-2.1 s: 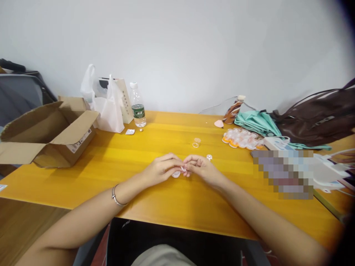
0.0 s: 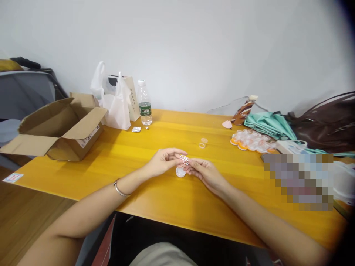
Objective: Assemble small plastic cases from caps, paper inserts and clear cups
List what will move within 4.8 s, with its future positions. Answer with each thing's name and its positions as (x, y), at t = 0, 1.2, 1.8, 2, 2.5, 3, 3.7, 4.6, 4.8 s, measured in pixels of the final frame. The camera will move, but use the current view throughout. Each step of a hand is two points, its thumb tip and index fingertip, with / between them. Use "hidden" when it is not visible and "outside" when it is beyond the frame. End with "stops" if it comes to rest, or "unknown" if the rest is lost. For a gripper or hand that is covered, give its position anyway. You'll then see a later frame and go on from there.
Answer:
round patterned paper insert: (184, 159) (185, 161) (185, 162) (185, 161) (190, 157) (207, 142) (186, 155) (182, 161) (180, 163)
small patterned paper piece: hidden hidden hidden hidden hidden (208, 169) (169, 151) (171, 152) (172, 153)
left hand: (183, 162)/(186, 155) (183, 162)/(186, 159) (184, 164)/(187, 160) (185, 162)/(186, 159) (187, 160)/(189, 153) (208, 166)/(207, 166) (167, 150)/(169, 152) (168, 152)/(170, 150) (172, 155)/(172, 153)
right hand: (189, 161)/(185, 165) (189, 161)/(186, 167) (187, 162)/(186, 168) (186, 163)/(185, 169) (196, 155)/(193, 156) (209, 145)/(210, 141) (189, 157)/(188, 153) (186, 164)/(184, 158) (184, 167)/(182, 159)

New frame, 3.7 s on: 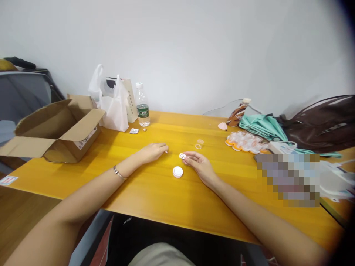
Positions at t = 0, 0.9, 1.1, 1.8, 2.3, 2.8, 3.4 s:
round patterned paper insert: (183, 156) (179, 162) (177, 163) (179, 162) (180, 162) (177, 162) (177, 167)
left hand: (164, 151)/(166, 153) (165, 153)/(167, 151) (170, 156)/(169, 154) (175, 164)/(179, 160) (179, 165)/(182, 160) (177, 163)/(181, 161) (178, 168)/(179, 167)
right hand: (186, 158)/(185, 154) (182, 164)/(180, 159) (180, 167)/(179, 160) (181, 166)/(180, 159) (182, 162)/(183, 160) (178, 176)/(181, 161) (177, 176)/(179, 169)

